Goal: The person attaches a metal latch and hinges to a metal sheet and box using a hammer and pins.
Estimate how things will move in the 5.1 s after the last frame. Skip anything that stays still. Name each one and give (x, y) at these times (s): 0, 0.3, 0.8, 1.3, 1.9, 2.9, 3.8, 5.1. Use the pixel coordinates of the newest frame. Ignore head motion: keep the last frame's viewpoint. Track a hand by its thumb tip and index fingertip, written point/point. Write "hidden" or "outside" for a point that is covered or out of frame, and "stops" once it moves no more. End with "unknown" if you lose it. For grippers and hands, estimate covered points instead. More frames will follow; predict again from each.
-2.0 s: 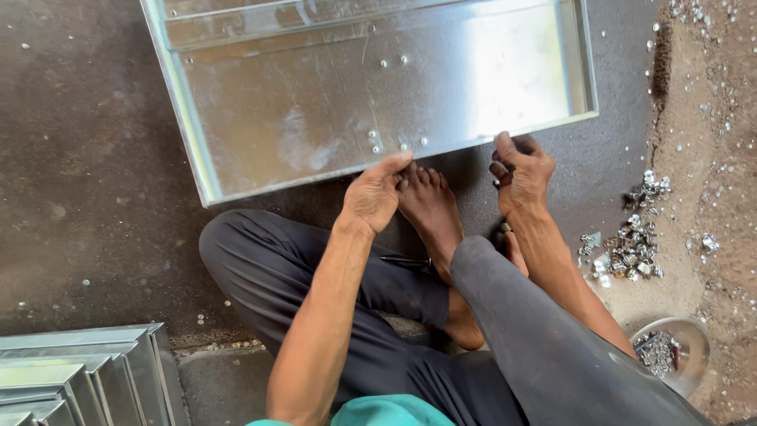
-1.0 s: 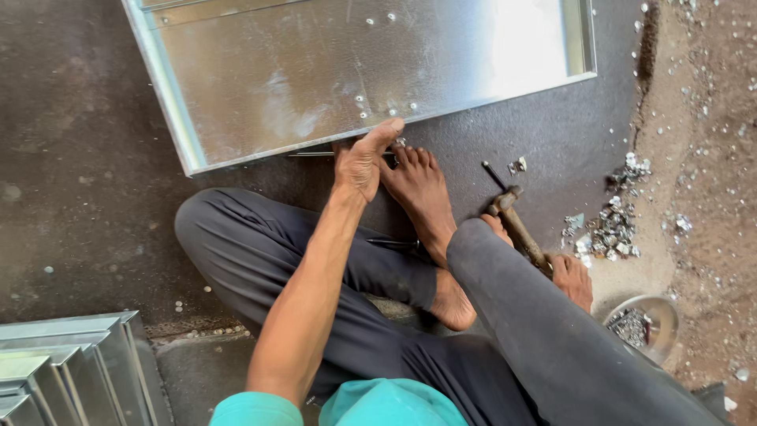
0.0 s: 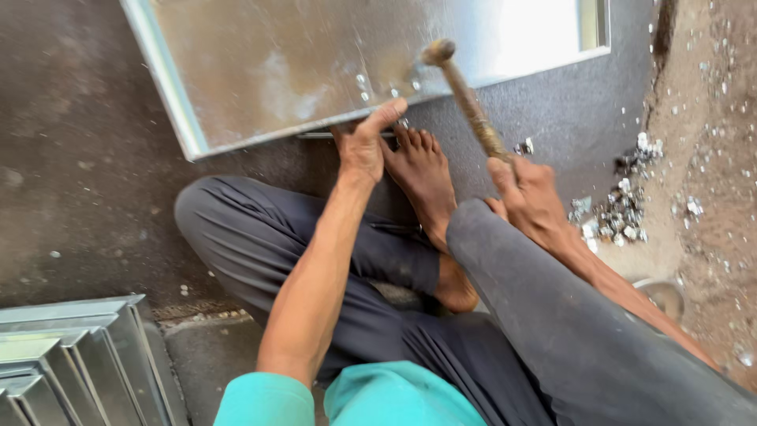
shallow sheet-metal tray: (367, 38) (371, 30) (394, 33) (377, 29) (392, 23) outside outside (421, 11)
wooden-handled ball-peen hammer: (475, 116) (485, 120) (548, 49) (541, 40) (529, 157) (569, 179) stops
left hand: (399, 106)/(376, 83) (399, 110)/(376, 88) (374, 108)/(381, 107) (415, 99)/(407, 93) (406, 98)/(398, 90) outside outside (405, 102)/(394, 88)
right hand: (491, 170)/(504, 188) (454, 168)/(455, 152) (510, 120)/(523, 137) (487, 80)/(516, 73) (540, 195)/(547, 198) outside outside (426, 149)/(416, 138)

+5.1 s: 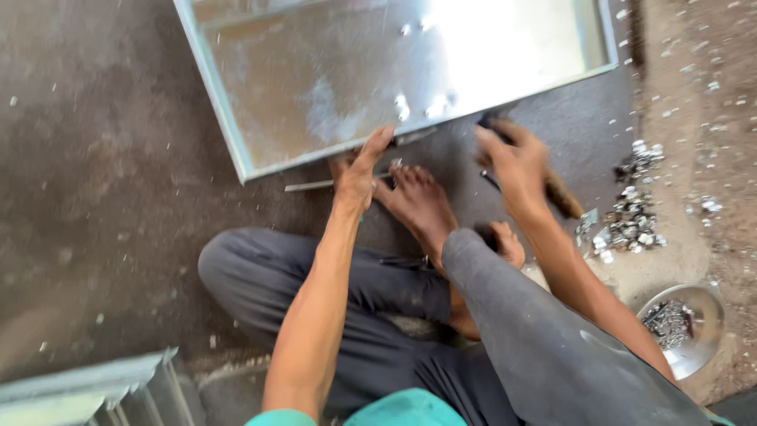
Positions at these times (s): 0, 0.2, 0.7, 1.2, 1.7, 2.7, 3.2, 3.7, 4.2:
shallow sheet-metal tray: (396, 53) (407, 57) (391, 65) (388, 76) (380, 78) (330, 67) stops
wooden-handled ball-peen hammer: (554, 187) (525, 152) (508, 149) (485, 152) (568, 130) (530, 165) stops
small metal latch bracket: (515, 185) (515, 185) (515, 185) (515, 185) (515, 185) (507, 200) (498, 185) (503, 178) (492, 183)
left hand: (390, 134)/(381, 121) (390, 136)/(377, 123) (387, 132)/(374, 119) (387, 132)/(368, 116) (385, 131)/(381, 121) (501, 197)/(499, 190) (498, 192)/(501, 180) (499, 190)/(497, 186) (488, 192)/(488, 184)
right hand: (416, 174)/(406, 164) (392, 193)/(380, 177) (392, 191)/(379, 173) (392, 189)/(378, 172) (395, 187)/(382, 168) (590, 217)/(602, 209) (585, 217)/(588, 212) (522, 195)/(528, 190) (524, 187)/(522, 180)

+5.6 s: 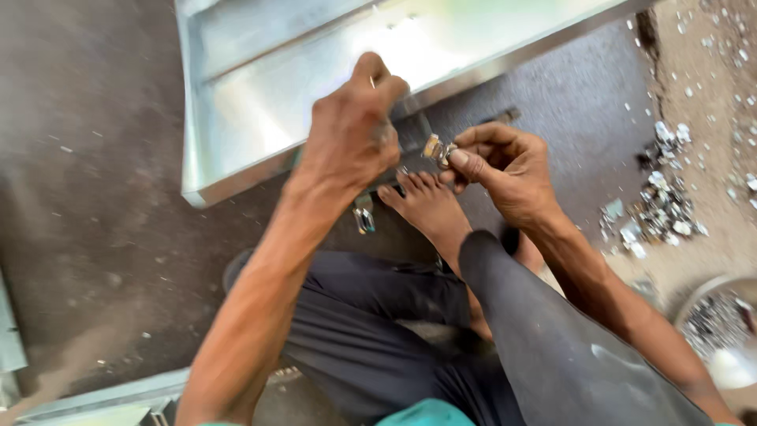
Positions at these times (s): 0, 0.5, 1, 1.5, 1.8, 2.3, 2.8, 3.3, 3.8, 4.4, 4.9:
shallow sheet-metal tray: (367, 65) (322, 66) (261, 66) (388, 41) (400, 27) (368, 81) (399, 81) (398, 97) (402, 101) (406, 93) (397, 60)
wooden-handled ball-peen hammer: (503, 120) (503, 120) (503, 120) (503, 120) (503, 120) (473, 160) (484, 164) (473, 173) (458, 150) (574, 199) (529, 198)
small metal latch bracket: (440, 150) (405, 108) (350, 42) hidden hidden hidden hidden hidden hidden hidden hidden
right hand: (456, 150)/(454, 139) outside (395, 45)/(382, 22) (428, 127)/(425, 135) (433, 92)/(431, 99) (487, 170)/(514, 149) (508, 202)/(523, 181) (516, 218)/(513, 202) (477, 187)/(485, 201) (484, 185)/(493, 180) (554, 217)/(568, 202)

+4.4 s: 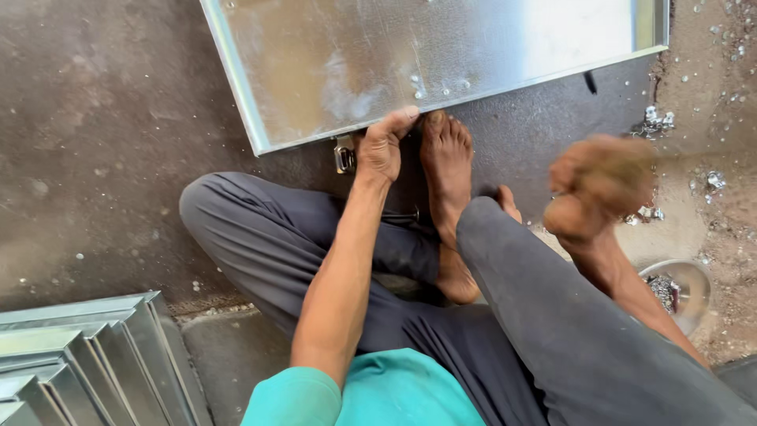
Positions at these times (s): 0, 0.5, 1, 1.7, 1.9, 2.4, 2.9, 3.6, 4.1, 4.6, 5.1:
shallow sheet-metal tray: (432, 41) outside outside (461, 3) outside (445, 10) (440, 9) outside outside outside outside
wooden-handled ball-peen hammer: (615, 175) (541, 175) (550, 142) (550, 142) (529, 135) (491, 108) (687, 188) (544, 147) (534, 140) (578, 181) (578, 181)
rectangular steel block: hidden hidden (416, 86) (412, 114) stops
latch rod with hasp: (344, 151) (344, 151) (344, 151) (344, 151) (344, 151) (344, 151) (344, 151) (344, 151) (344, 151) (344, 151) (377, 180)
small metal rod guide bracket: (403, 143) (403, 143) (403, 143) (403, 143) (403, 143) (403, 143) (403, 143) (403, 143) (403, 143) (403, 143) (422, 178)
left hand: (404, 119)/(407, 111) (411, 103)/(415, 99) outside (259, 30)/(229, 30) (270, 17)/(267, 41) (317, 59)/(280, 53) (314, 54)/(277, 51) (322, 75)/(283, 71) (285, 81)/(332, 6) outside (408, 190)/(427, 170)
right hand: (507, 152)/(515, 150) (556, 198)/(572, 185) (397, 103)/(406, 65) (494, 123)/(513, 83) (551, 162)/(573, 148) (520, 163)/(511, 169) (427, 112)/(438, 99) (534, 175)/(544, 178) (517, 180)/(527, 166) (507, 137)/(489, 103) (574, 37)/(546, 41)

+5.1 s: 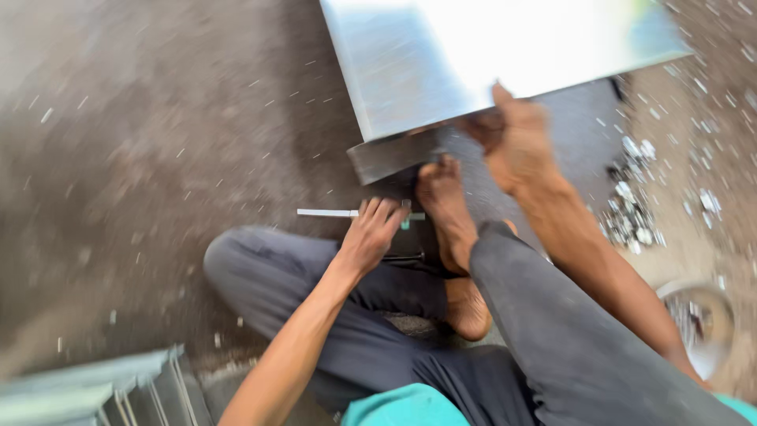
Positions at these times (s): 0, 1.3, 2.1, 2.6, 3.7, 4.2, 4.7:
shallow sheet-metal tray: (491, 47) (457, 113) (457, 113) (457, 113) (457, 113) (457, 113) (449, 97)
latch rod with hasp: (358, 214) (450, 87) (366, 67) (366, 77) (370, 74) (371, 72) (411, 28)
small metal rod guide bracket: (406, 213) hidden (418, 51) (411, 58) (408, 61) (412, 63) (442, 28)
left hand: (392, 224)/(407, 204) (476, 86)/(479, 77) (387, 60)/(413, 49) (403, 61)/(401, 54) (403, 60)/(405, 48) (400, 60)/(395, 45) (416, 141)/(383, 64)
right hand: (498, 83)/(478, 88) (583, 236)/(578, 222) (544, 58)/(548, 62) (414, 48)/(412, 50) (416, 63)/(416, 64) (418, 63)/(422, 62) (458, 31)/(456, 9)

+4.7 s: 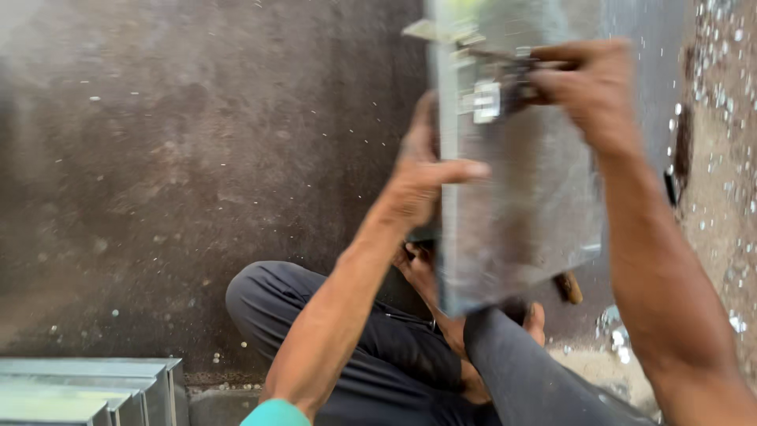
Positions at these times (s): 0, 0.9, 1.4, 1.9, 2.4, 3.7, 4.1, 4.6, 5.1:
shallow sheet-metal tray: (515, 136) (461, 112) (489, 114) (462, 66) (447, 73) (428, 118) (433, 105) (432, 97) (475, 94)
wooden-handled ball-peen hammer: (568, 286) (568, 286) (568, 286) (568, 286) (564, 195) (563, 139) (664, 206) (591, 128) (607, 117)
latch rod with hasp: (487, 59) (495, 243) (518, 233) (459, 152) (456, 210) (480, 229) (480, 222) (478, 226) (511, 218)
left hand: (479, 179)/(456, 93) (439, 239)/(462, 223) (452, 169)/(464, 156) (405, 83)/(427, 75) (431, 150)/(438, 138) (447, 161)/(440, 158) (447, 164)/(442, 161) (449, 169)/(444, 165) (483, 185)/(476, 174)
right hand: (537, 71)/(540, 49) (527, 170)/(491, 161) (551, 158)/(517, 154) (436, 209)/(464, 152) (540, 202)/(570, 187) (562, 202)/(552, 222) (638, 247)/(601, 226) (580, 199)/(583, 225) (583, 186)/(611, 179)

